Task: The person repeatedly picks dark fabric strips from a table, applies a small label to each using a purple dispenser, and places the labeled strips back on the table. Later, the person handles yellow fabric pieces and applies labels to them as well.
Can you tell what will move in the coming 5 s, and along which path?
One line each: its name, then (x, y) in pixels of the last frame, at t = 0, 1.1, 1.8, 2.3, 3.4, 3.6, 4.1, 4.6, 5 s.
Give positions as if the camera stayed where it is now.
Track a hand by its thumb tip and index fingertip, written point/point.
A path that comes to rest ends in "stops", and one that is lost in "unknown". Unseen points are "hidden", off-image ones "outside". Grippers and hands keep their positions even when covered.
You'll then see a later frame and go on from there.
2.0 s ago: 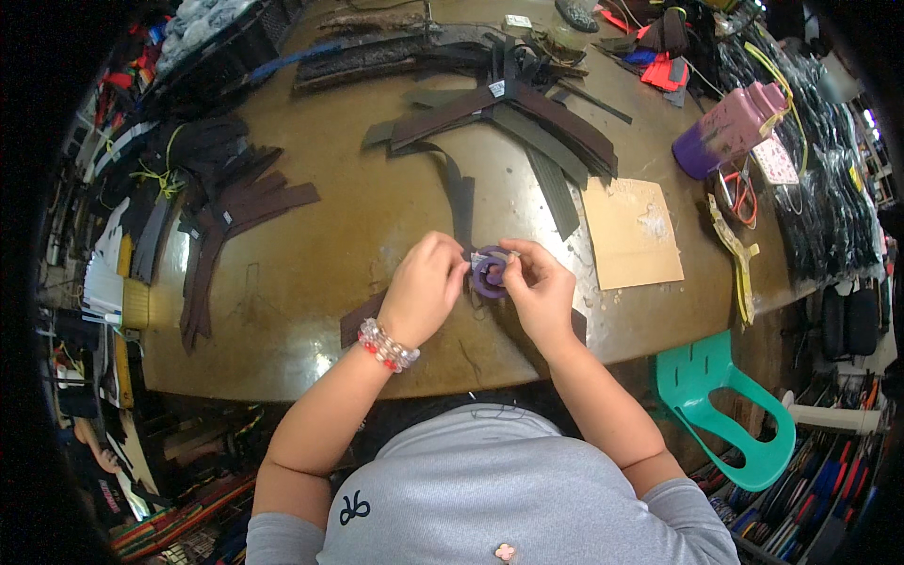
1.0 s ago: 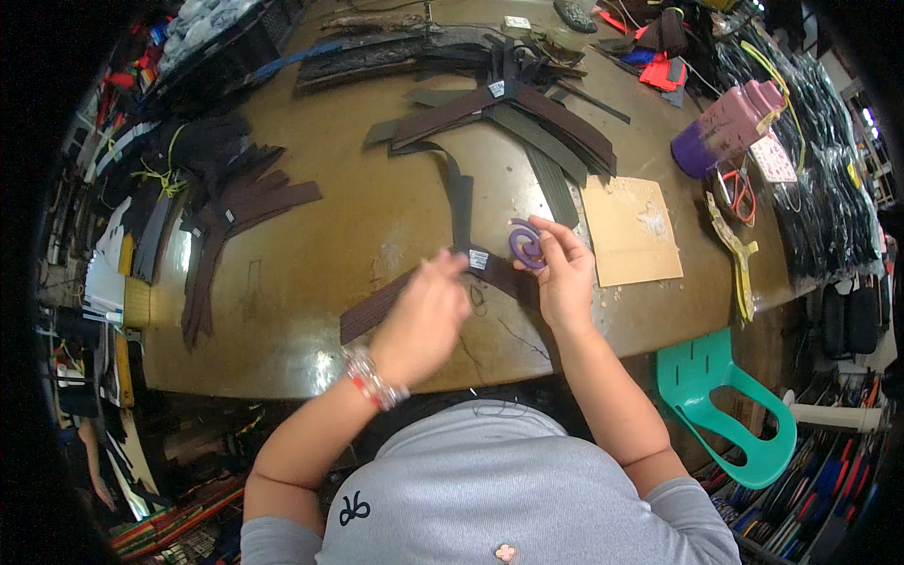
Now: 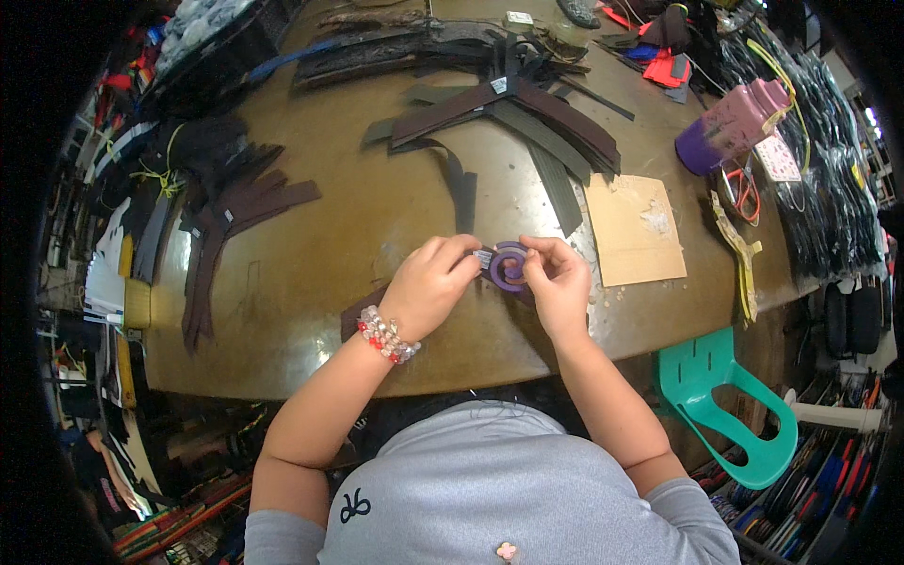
purple spiral coil: (510, 267) (504, 132) (741, 227) (651, 199) (526, 230) (499, 281) (500, 278) (746, 228) (749, 217)
brown Y-shaped fabric strap: (480, 261) (474, 101) (511, 91) stops
brown Y-shaped fabric strap: (226, 219) (223, 201) (456, 274) (473, 268) (471, 270) (472, 271) (471, 273) (483, 272) (475, 273)
left hand: (468, 273)/(468, 266) (275, 202)/(269, 188) (426, 291)/(430, 262) (446, 258)/(446, 235) (464, 285)/(465, 264) (463, 287)/(460, 276) (456, 279)/(451, 274) (485, 294)/(500, 278) (488, 294)/(500, 262)
right hand: (523, 255)/(518, 245) (505, 124)/(506, 124) (759, 227)/(764, 227) (674, 197)/(670, 180) (539, 218)/(529, 216) (511, 262)/(507, 256) (523, 254)/(518, 249) (764, 220)/(767, 220) (759, 214)/(764, 215)

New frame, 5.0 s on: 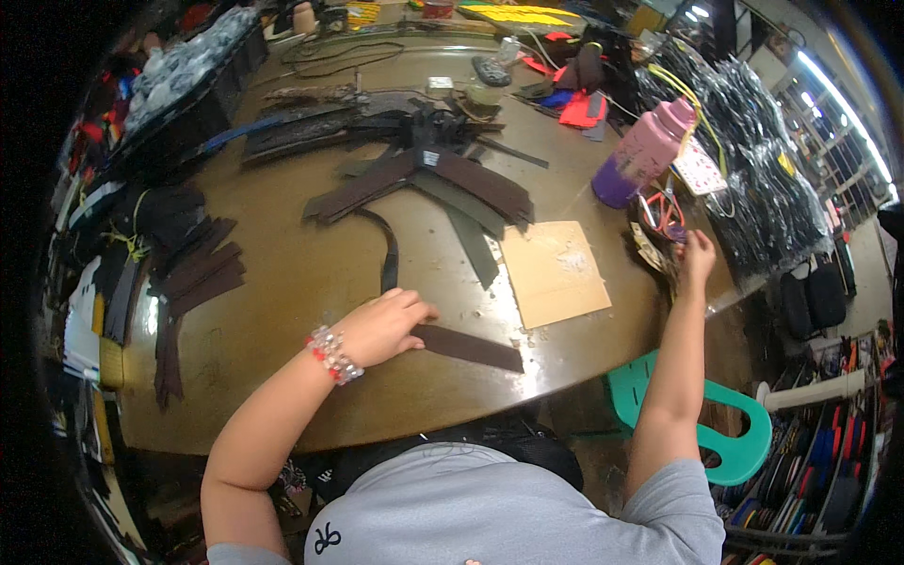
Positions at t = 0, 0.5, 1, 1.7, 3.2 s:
purple spiral coil: (677, 234) (452, 307) (431, 296) (420, 308) (437, 339)
brown Y-shaped fabric strap: (401, 331) (394, 317) (408, 309) (404, 311) (398, 314)
left hand: (421, 347)/(429, 318) (362, 315)/(378, 319) (406, 294)/(399, 291) (398, 285)/(388, 286) (401, 318)/(381, 302)
right hand: (686, 230)/(692, 229) (474, 287)/(470, 272) (448, 282)/(442, 270) (433, 294)/(428, 286) (447, 313)/(448, 310)

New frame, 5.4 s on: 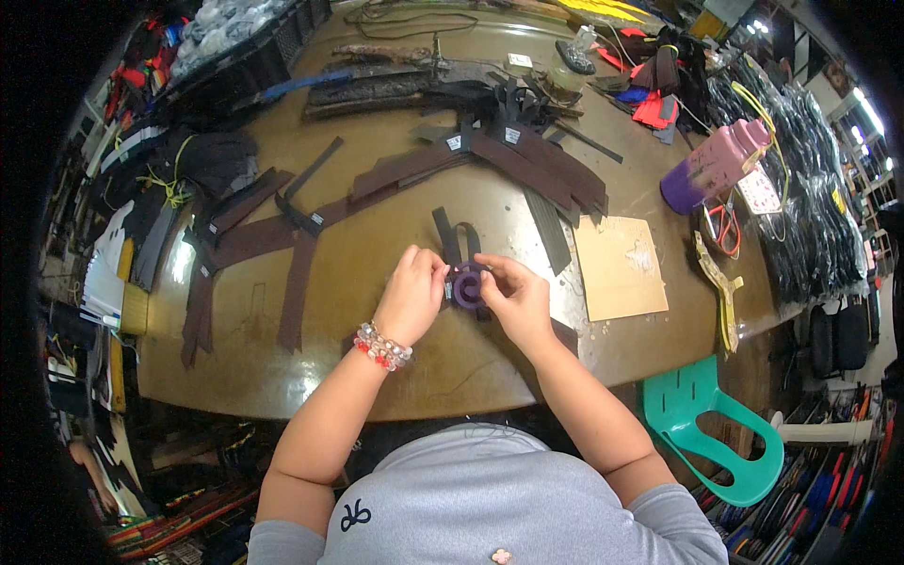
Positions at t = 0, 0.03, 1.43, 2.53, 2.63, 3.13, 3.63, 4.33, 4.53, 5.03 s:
purple spiral coil: (468, 287) (467, 287) (482, 300) (657, 216) (566, 219) (515, 269) (496, 298) (532, 243) (496, 271) (534, 245)
brown Y-shaped fabric strap: (452, 290) (452, 290) (457, 288) (472, 271) (475, 270) (479, 277) (480, 276) (477, 279) stops
left hand: (442, 270)/(434, 270) (442, 270)/(434, 270) (443, 305)/(440, 300) (422, 274)/(443, 280) (444, 273)/(463, 263) (462, 287)/(463, 274) (466, 283)/(463, 276) (474, 268)/(474, 260) (469, 253)/(461, 251) (472, 264)/(466, 261)
right hand: (482, 277)/(479, 259) (481, 277)/(477, 259) (508, 282)/(501, 269) (671, 226)/(675, 204) (590, 231)/(586, 207) (533, 261)/(520, 254) (512, 281)/(508, 268) (547, 234)/(535, 228) (511, 254)/(505, 247) (546, 235)/(537, 225)

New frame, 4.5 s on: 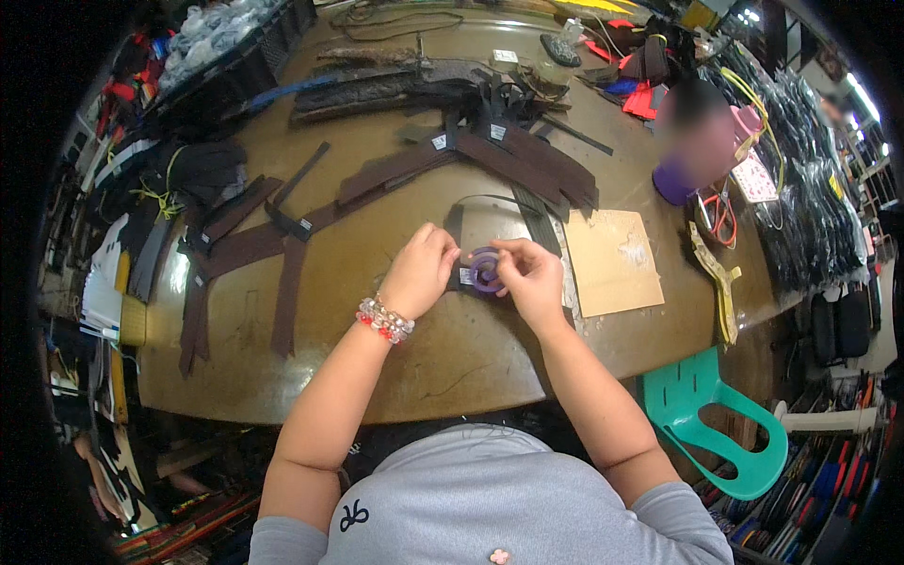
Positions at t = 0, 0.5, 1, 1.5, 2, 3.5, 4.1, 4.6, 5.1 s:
purple spiral coil: (486, 270) (524, 241) (476, 302) (669, 183) (727, 245) (467, 303) (463, 305) (724, 248) (714, 225)
brown Y-shaped fabric strap: (463, 277) (464, 281) (455, 259) (501, 121) stops
brown Y-shaped fabric strap: (302, 227) (302, 227) (302, 227) (292, 239) (452, 231) (450, 294) (447, 291) (446, 290) (465, 291)
left hand: (458, 252)/(450, 250) (460, 264)/(455, 261) (425, 265)/(408, 260) (288, 256)/(277, 246) (414, 236)/(413, 226) (441, 304)/(438, 294) (429, 294)/(425, 291) (464, 312)/(485, 284) (427, 290)/(442, 295)
right hand: (500, 252)/(494, 245) (536, 232)/(526, 221) (479, 280)/(482, 275) (673, 171)/(671, 174) (734, 241)/(744, 238) (478, 288)/(473, 277) (481, 279)/(476, 270) (746, 240)/(746, 239) (723, 229)/(724, 223)

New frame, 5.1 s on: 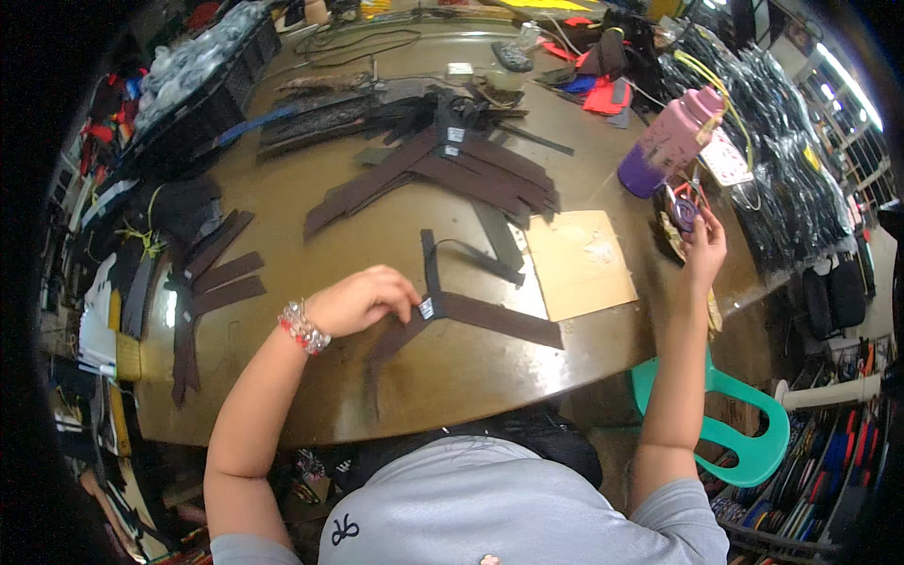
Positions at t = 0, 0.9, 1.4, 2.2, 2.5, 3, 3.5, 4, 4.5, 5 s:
purple spiral coil: (685, 213) (471, 280) (472, 314) (462, 306) (477, 157) (697, 234) (538, 281) (463, 322) (479, 331) (464, 349)
brown Y-shaped fabric strap: (429, 307) (429, 306) (444, 303) (440, 267) (445, 133) stops
brown Y-shaped fabric strap: (186, 275) (186, 275) (186, 275) (186, 275) (190, 277) (272, 291) (445, 325) stops
left hand: (393, 310)/(408, 313) (431, 302)/(425, 300) (439, 310)/(437, 304) (416, 285)/(399, 281) (210, 294)/(199, 274) (280, 315)/(279, 292) (431, 315)/(431, 299) (435, 299)/(432, 297) (446, 344)/(444, 329) (440, 335)/(435, 329)
right hand: (694, 217)/(696, 210) (482, 263)/(474, 257) (485, 294)/(480, 286) (469, 290)/(470, 284) (468, 138)/(478, 138) (707, 233)/(711, 233) (558, 264)/(549, 251) (481, 309)/(475, 298) (492, 312)/(484, 303) (479, 335)/(471, 320)

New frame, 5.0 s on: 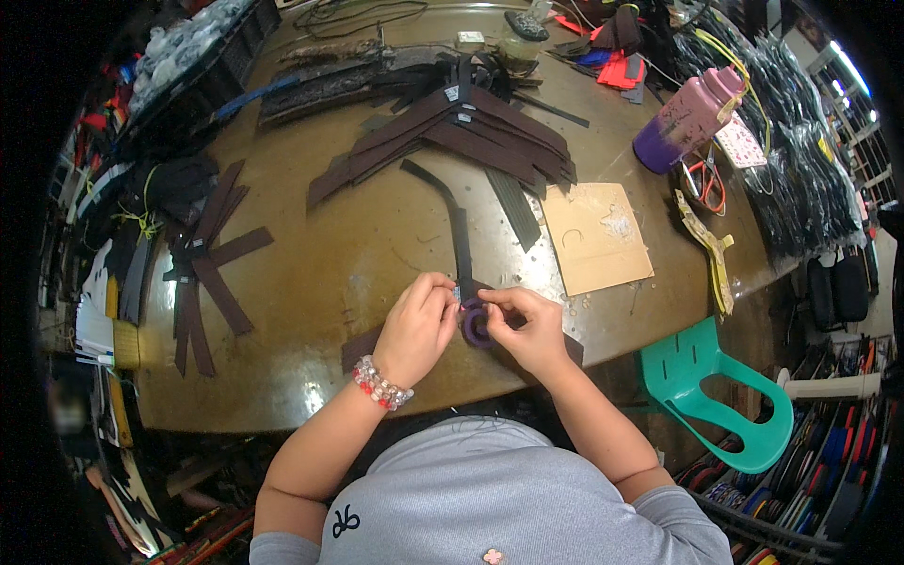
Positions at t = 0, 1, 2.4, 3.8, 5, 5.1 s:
purple spiral coil: (477, 323) (705, 186) (467, 325) (646, 207) (492, 236) (479, 257)
brown Y-shaped fabric strap: (462, 295) (451, 283) (447, 292) (455, 97) stops
brown Y-shaped fabric strap: (198, 247) (198, 247) (198, 247) (447, 272) stops
left hand: (452, 308)/(447, 302) (408, 283)/(423, 289) (425, 298)/(410, 289) (430, 274)/(428, 250) (412, 270)/(409, 252) (436, 294)/(434, 281)
right hand: (493, 309)/(485, 293) (715, 195)/(719, 187) (468, 301)/(467, 290) (667, 203)/(665, 190) (499, 220)/(487, 219) (489, 240)/(479, 238)

